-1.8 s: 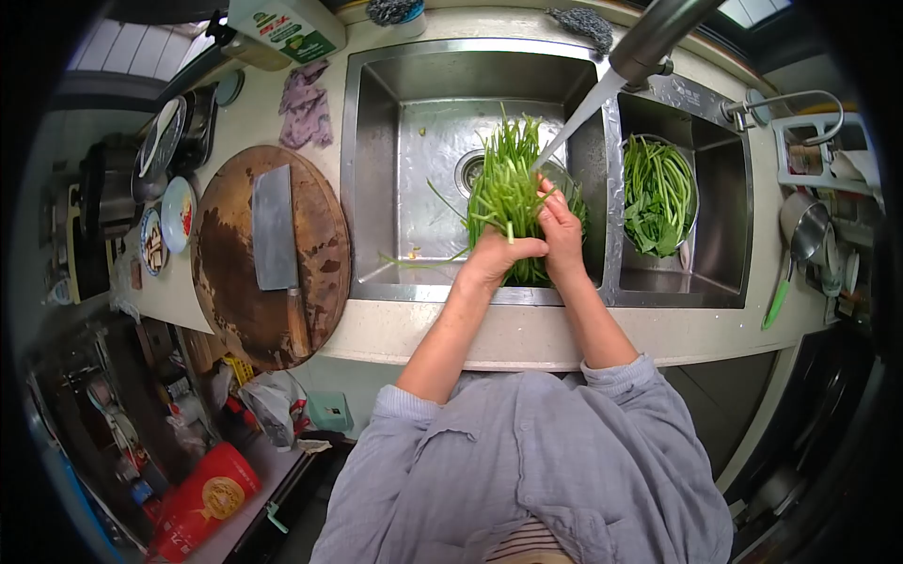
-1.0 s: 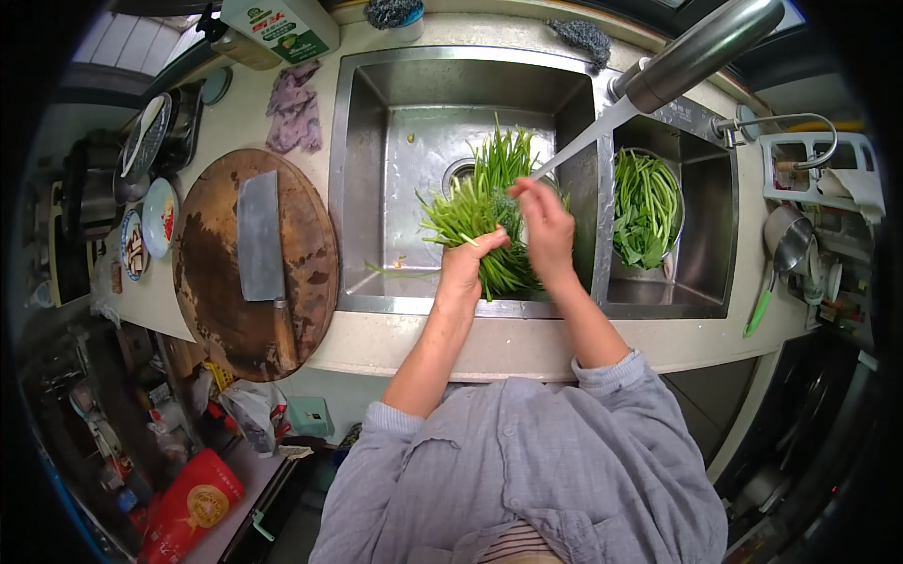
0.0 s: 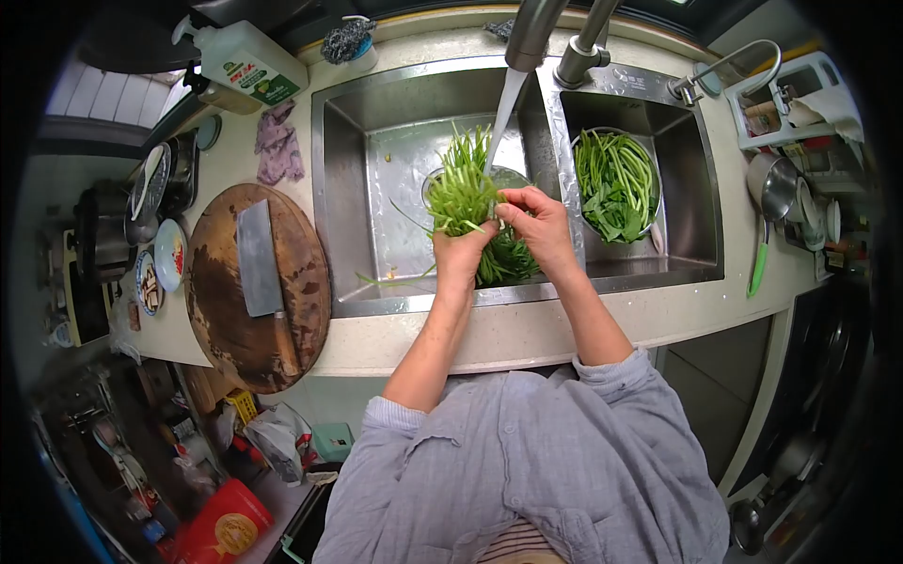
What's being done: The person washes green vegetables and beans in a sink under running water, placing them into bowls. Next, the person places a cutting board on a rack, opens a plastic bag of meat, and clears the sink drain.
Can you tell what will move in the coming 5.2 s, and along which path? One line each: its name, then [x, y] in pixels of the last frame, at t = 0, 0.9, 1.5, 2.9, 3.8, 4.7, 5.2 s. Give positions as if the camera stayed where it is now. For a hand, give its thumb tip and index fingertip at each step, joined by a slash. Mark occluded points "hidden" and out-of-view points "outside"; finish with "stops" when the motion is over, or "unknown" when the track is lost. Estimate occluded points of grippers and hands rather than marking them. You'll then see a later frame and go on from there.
bunch of green chives: [470, 214] [470, 215] [450, 238] [462, 211] [462, 211] [447, 219] [440, 233]
left hand: [496, 222]/[483, 204] [490, 231]/[481, 212] [463, 236]/[461, 222] [480, 213]/[473, 204] [479, 212]/[468, 199] [464, 218]/[453, 205] [450, 228]/[447, 222]
right hand: [500, 209]/[498, 199] [494, 204]/[493, 205] [489, 193]/[480, 192] [501, 217]/[504, 217] [492, 214]/[484, 200] [466, 211]/[460, 206] [491, 204]/[497, 203]

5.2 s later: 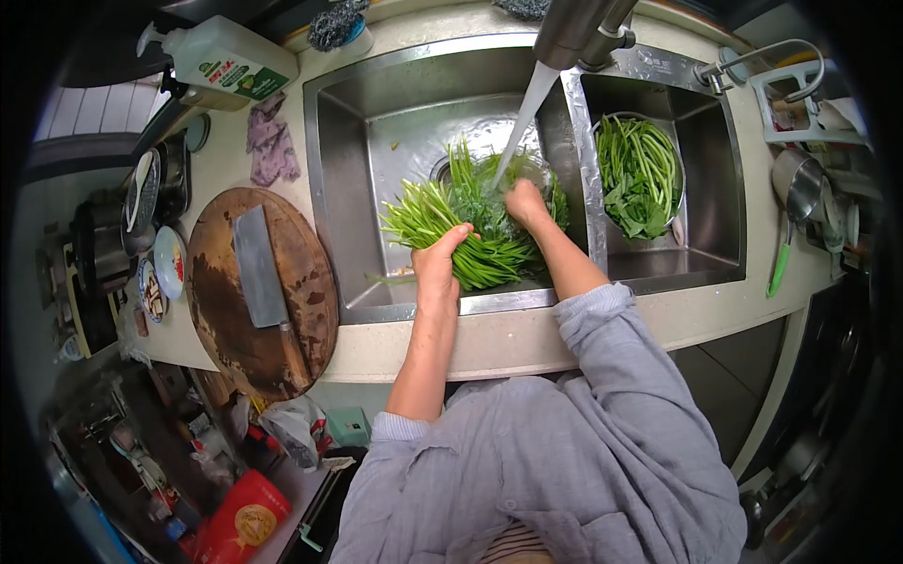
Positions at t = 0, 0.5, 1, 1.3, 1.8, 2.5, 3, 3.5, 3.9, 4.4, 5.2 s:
bunch of green chives: [451, 234] [463, 222] [464, 225] [462, 225] [458, 224] [466, 219] [462, 236] [477, 222] [472, 229] [452, 237] [471, 213]
left hand: [463, 229]/[459, 221] [478, 224]/[472, 215] [480, 229]/[470, 217] [483, 233]/[470, 214] [479, 225]/[470, 210] [493, 227]/[478, 201] [480, 237]/[474, 219] [501, 230]/[495, 208] [489, 235]/[483, 215] [470, 239]/[465, 222] [490, 214]/[479, 190]
right hand: [505, 194]/[511, 193] [523, 193]/[529, 197] [525, 168]/[524, 165] [519, 167]/[517, 179] [497, 178]/[488, 173] [487, 200]/[482, 178] [505, 174]/[511, 170] [514, 199]/[511, 195] [512, 194]/[504, 199] [503, 174]/[508, 173] [502, 210]/[499, 189]

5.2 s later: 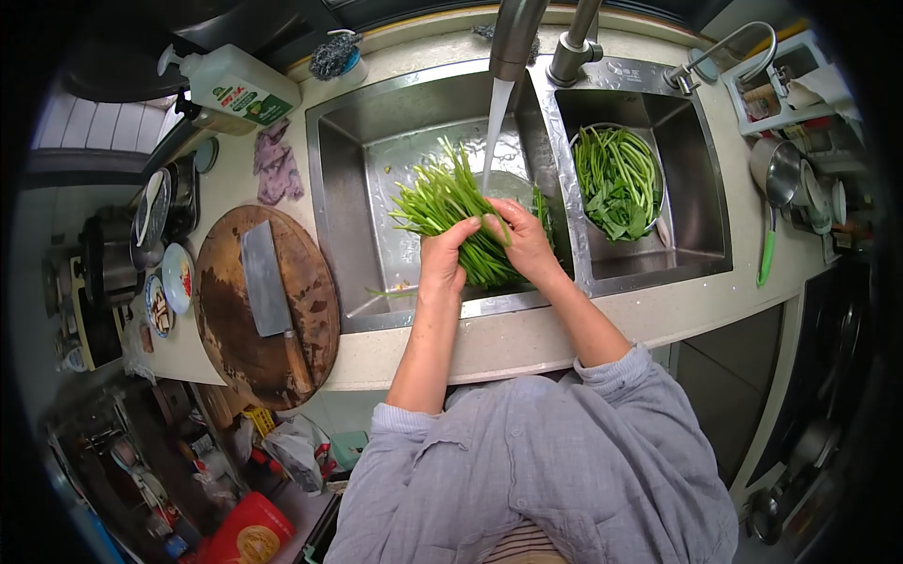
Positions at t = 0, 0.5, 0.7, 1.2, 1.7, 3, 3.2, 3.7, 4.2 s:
bunch of green chives: [459, 221] [462, 225] [460, 231] [433, 257] [446, 229] [482, 179] [485, 179] [452, 223] [361, 270]
left hand: [475, 221]/[465, 200] [477, 231]/[467, 204] [481, 239]/[468, 209] [447, 260]/[440, 240] [457, 226]/[457, 211] [492, 182]/[477, 151] [504, 196]/[490, 157] [465, 228]/[462, 188] [340, 263]/[345, 212]
right hand: [486, 217]/[483, 198] [487, 208]/[478, 199] [480, 216]/[476, 201] [453, 194]/[480, 182] [481, 197]/[475, 204] [504, 159]/[485, 143] [506, 165]/[485, 147] [460, 203]/[459, 187] [491, 167]/[492, 154]

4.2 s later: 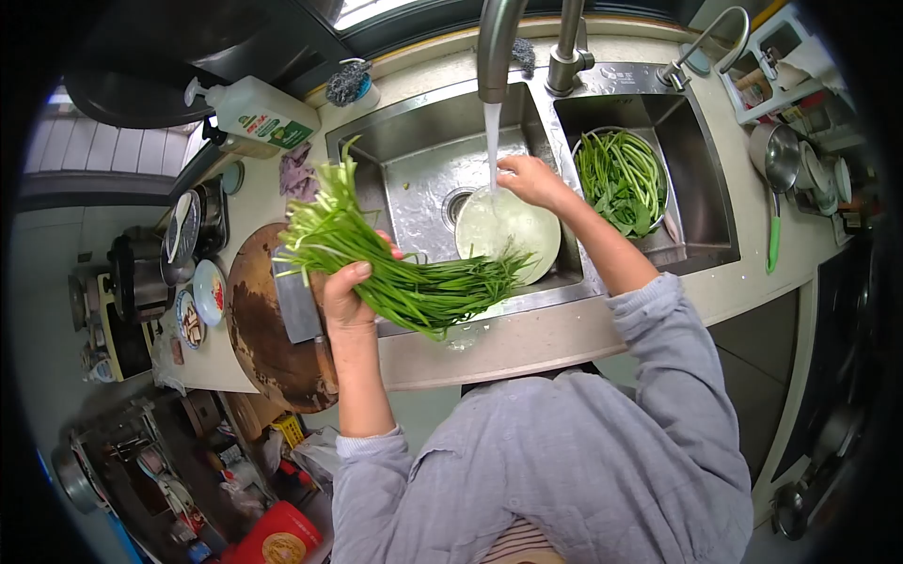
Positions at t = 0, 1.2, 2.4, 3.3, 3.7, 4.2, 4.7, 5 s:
bunch of green chives: [384, 275] [312, 285] [419, 232] [433, 202] [431, 196] [445, 210] [468, 196] [474, 207]
large white bowl: [508, 235] [496, 195] [482, 214] [481, 181] [479, 180] [496, 194] [513, 179] [491, 189]
left hand: [364, 269]/[367, 225] [288, 276]/[294, 236] [485, 237]/[491, 220] [486, 229]/[499, 211] [481, 246]/[495, 231] [449, 223]/[457, 217] [482, 222]/[479, 214] [491, 226]/[489, 227]
right hand: [498, 178]/[499, 166] [514, 208]/[476, 188] [520, 271]/[523, 246] [522, 232]/[534, 201] [520, 226]/[530, 196] [536, 237]/[549, 202] [559, 215]/[563, 188] [555, 204]/[549, 178]

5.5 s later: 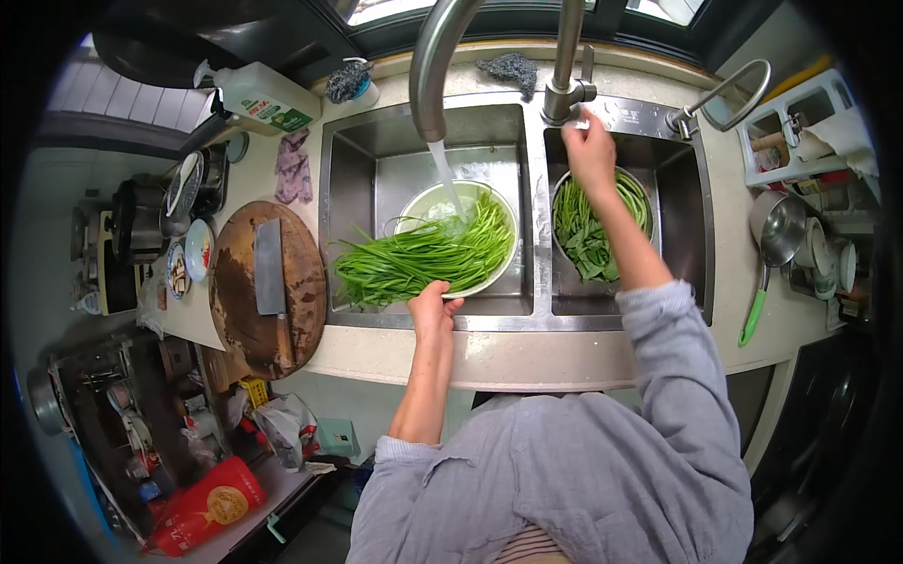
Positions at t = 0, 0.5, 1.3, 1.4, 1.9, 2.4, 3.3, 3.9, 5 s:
bunch of green chives: [423, 261] [391, 254] [367, 223] [355, 215] [366, 211] [522, 221] [569, 221] [572, 220] [600, 219]
large white bowl: [456, 240] [434, 241] [426, 232] [414, 229] [411, 231] [551, 211] [606, 209] [609, 209] [634, 210]
left hand: [444, 282]/[442, 277] [410, 282]/[406, 273] [388, 271]/[381, 267] [378, 266]/[369, 259] [373, 274]/[363, 258] [526, 267]/[513, 252] [595, 247]/[586, 238] [605, 250]/[592, 238] [564, 202]/[548, 190]
right hand: [570, 126]/[580, 112] [585, 71]/[585, 61] [391, 228]/[402, 194] [375, 231]/[384, 194] [353, 254]/[358, 211] [636, 212]/[628, 188] [668, 175]/[662, 155] [632, 244]/[621, 236] [654, 245]/[644, 229]

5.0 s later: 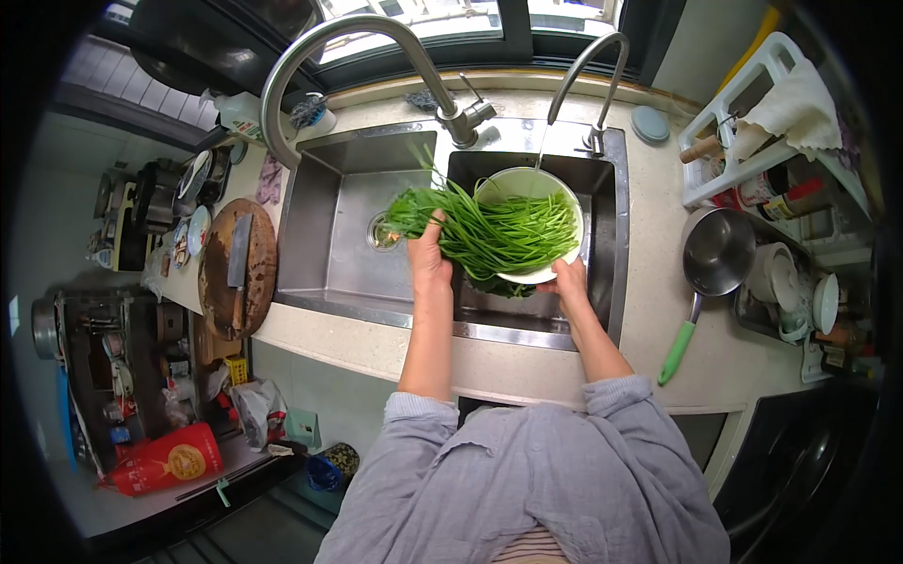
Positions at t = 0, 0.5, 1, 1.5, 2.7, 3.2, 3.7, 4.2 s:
bunch of green chives: [487, 233] [484, 234] [479, 235] [480, 233] [456, 235] [456, 241] [457, 244] [475, 238]
large white bowl: [526, 226] [526, 226] [521, 226] [519, 226] [495, 236] [498, 247] [497, 247] [508, 240]
left hand: [437, 213]/[432, 204] [434, 215]/[428, 207] [429, 268]/[406, 257] [514, 236]/[527, 212] [471, 267]/[486, 215] [526, 255]/[540, 244] [524, 248]/[532, 224] [478, 231]/[477, 212]
right hand: [555, 263]/[552, 248] [555, 261]/[551, 249] [552, 256]/[551, 251] [553, 259]/[551, 252] [531, 268]/[521, 263] [531, 281]/[527, 276] [532, 281]/[532, 274] [540, 278]/[542, 268]

